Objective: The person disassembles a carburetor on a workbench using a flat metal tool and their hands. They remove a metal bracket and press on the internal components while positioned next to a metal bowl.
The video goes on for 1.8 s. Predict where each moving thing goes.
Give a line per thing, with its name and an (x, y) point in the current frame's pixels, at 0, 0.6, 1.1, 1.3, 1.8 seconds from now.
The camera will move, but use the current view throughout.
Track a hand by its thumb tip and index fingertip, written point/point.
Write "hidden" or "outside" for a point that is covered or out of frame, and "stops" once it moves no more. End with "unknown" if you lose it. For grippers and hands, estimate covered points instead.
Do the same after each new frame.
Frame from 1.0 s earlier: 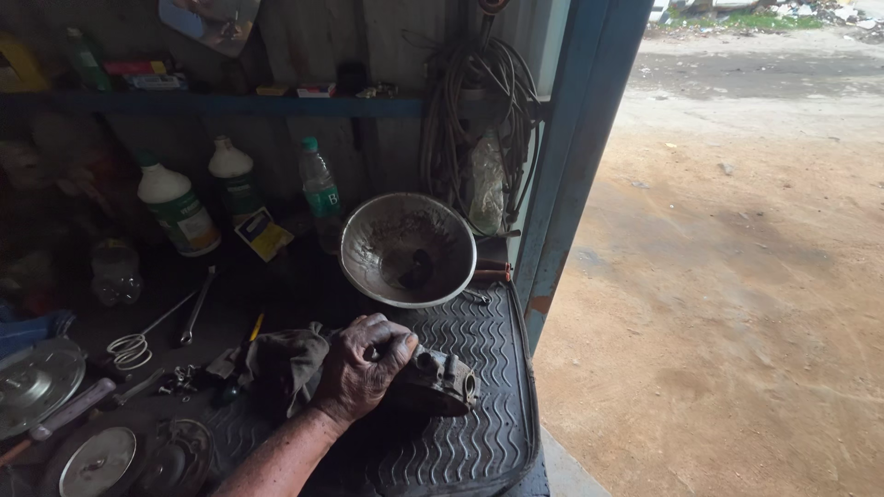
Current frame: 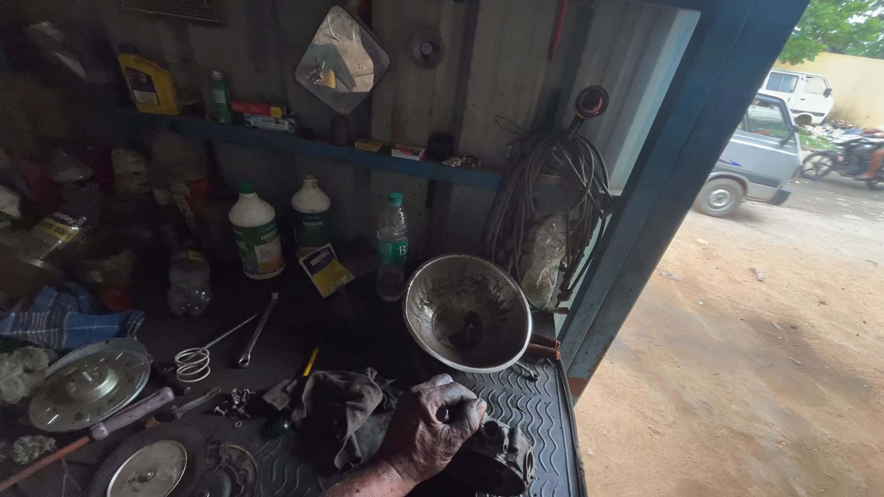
dark round metal carburetor: (486, 457) (480, 432) (489, 441) (488, 442) (483, 445)
long flat metal blade tool: hidden outside outside (677, 494) outside
left hand: (486, 409)/(477, 412) (488, 369)/(481, 379) (505, 376)/(500, 382) stops
right hand: (514, 467)/(511, 464) (567, 481)/(564, 470) (563, 447)/(564, 442) (564, 449)/(556, 436) (559, 464)/(551, 454)

